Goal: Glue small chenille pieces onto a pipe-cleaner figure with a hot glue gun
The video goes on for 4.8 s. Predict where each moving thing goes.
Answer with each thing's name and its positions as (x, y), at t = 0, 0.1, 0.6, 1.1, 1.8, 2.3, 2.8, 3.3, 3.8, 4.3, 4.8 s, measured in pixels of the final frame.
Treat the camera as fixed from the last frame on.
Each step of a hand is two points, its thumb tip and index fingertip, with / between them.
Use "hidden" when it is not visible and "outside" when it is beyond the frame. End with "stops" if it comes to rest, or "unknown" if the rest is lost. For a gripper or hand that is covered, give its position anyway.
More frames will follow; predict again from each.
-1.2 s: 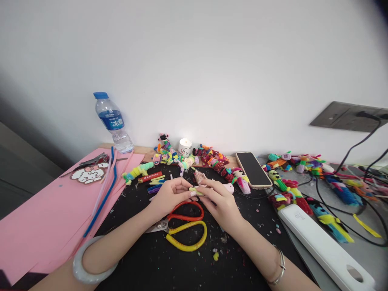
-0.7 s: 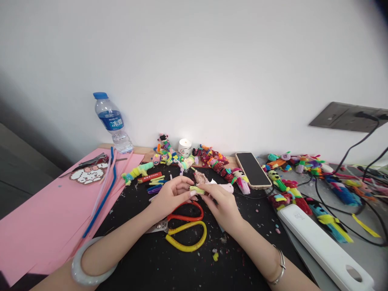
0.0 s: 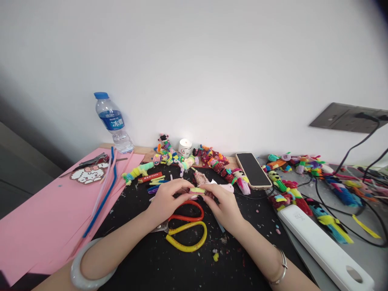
yellow pipe-cleaner figure: (198, 190) (198, 191) (198, 190) (197, 198) (191, 180) (186, 175) (186, 176) (187, 178) stops
pink hot glue gun: (205, 181) (205, 181) (205, 181) (205, 181) (205, 181) (205, 181) (208, 186) (215, 181) (212, 186) stops
left hand: (193, 194)/(195, 189) (193, 194)/(194, 191) (194, 195)/(196, 187) (197, 203)/(201, 198) (188, 186)/(188, 181) (186, 181)/(183, 174) (184, 181)/(183, 174) (185, 183)/(184, 177) stops
right hand: (204, 195)/(199, 189) (204, 195)/(198, 190) (205, 194)/(199, 186) (204, 196)/(200, 198) (222, 181)/(221, 189) (225, 185)/(215, 174) (217, 191)/(211, 185) (212, 188)/(215, 187) (209, 193)/(214, 191) stops

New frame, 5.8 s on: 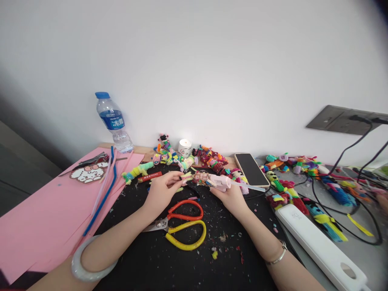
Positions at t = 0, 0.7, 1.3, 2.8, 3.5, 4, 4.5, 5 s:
yellow pipe-cleaner figure: (186, 177) (182, 170) (180, 170) (183, 173) (190, 178) (193, 183) (196, 186) (197, 187)
pink hot glue gun: (213, 181) (210, 180) (204, 185) (205, 181) stops
short yellow chenille piece: hidden (178, 190) (178, 190) (190, 198) (198, 193) stops
left hand: (185, 182)/(184, 176) (181, 175)/(179, 170) (179, 173)/(177, 168) (183, 176)/(181, 172) (186, 184)/(187, 177) (190, 188)/(191, 182) (191, 191)/(195, 186) (191, 193)/(195, 187)
right hand: (211, 187)/(212, 184) (213, 186)/(211, 184) (213, 188)/(207, 180) (196, 198)/(191, 203) (203, 194)/(197, 193) (205, 193)/(201, 194) (203, 192)/(207, 196) (203, 191)/(206, 195)

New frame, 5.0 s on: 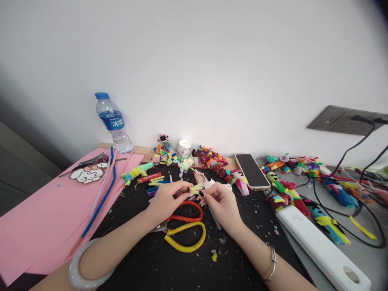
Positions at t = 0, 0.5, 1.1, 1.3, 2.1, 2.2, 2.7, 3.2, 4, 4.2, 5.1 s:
right hand: (202, 192)/(206, 196) (202, 192)/(206, 196) (203, 193)/(206, 196) (209, 189)/(209, 185) (203, 194)/(198, 187) (202, 194)/(197, 188) (202, 194)/(196, 193) (203, 193)/(198, 189) (203, 195)/(200, 187) stops

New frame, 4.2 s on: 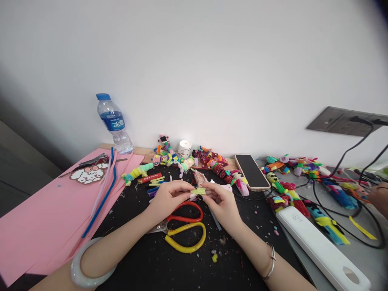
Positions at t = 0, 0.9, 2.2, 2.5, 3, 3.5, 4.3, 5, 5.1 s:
yellow pipe-cleaner figure: (198, 192) (198, 192) (197, 196) (196, 188) (192, 182) (191, 180) (197, 192) (196, 196) (196, 196)
left hand: (192, 194)/(195, 191) (196, 195)/(195, 192) (196, 196)/(196, 196) (193, 190)/(191, 188) (189, 183)/(188, 180) (187, 181)/(186, 178) (195, 198)/(196, 192) (194, 195)/(193, 193) (195, 195)/(193, 194)
right hand: (203, 196)/(199, 185) (202, 197)/(200, 186) (203, 195)/(199, 196) (205, 194)/(201, 182) (207, 191)/(208, 196) (206, 193)/(200, 192) (204, 195)/(201, 194) (203, 195)/(200, 195) (202, 195)/(200, 197)

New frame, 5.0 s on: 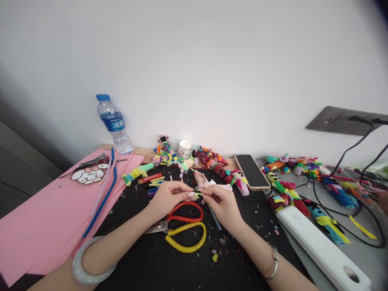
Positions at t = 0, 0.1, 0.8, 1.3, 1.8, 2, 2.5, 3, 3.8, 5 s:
yellow pipe-cleaner figure: (196, 196) (196, 196) (197, 194) (167, 167) (159, 161) (161, 162) (167, 166) (177, 172) (183, 179) (181, 183)
pink hot glue gun: (205, 183) (205, 183) (205, 183) (205, 183) (205, 183) (205, 183) (205, 183) (208, 184) (214, 186) (207, 188)
left hand: (194, 195)/(193, 193) (195, 195)/(193, 194) (193, 194)/(195, 193) (164, 162)/(165, 161) (154, 157)/(156, 157) (157, 158)/(158, 158) (165, 162)/(165, 160) (177, 171)/(175, 164) (188, 186)/(186, 171) (187, 190)/(184, 177)
right hand: (203, 195)/(200, 195) (203, 195)/(200, 197) (200, 197)/(200, 189) (218, 182)/(220, 199) (216, 183)/(214, 186) (217, 182)/(224, 195) (219, 187)/(210, 177) (213, 191)/(210, 182) (208, 190)/(210, 191) (204, 193)/(208, 194)

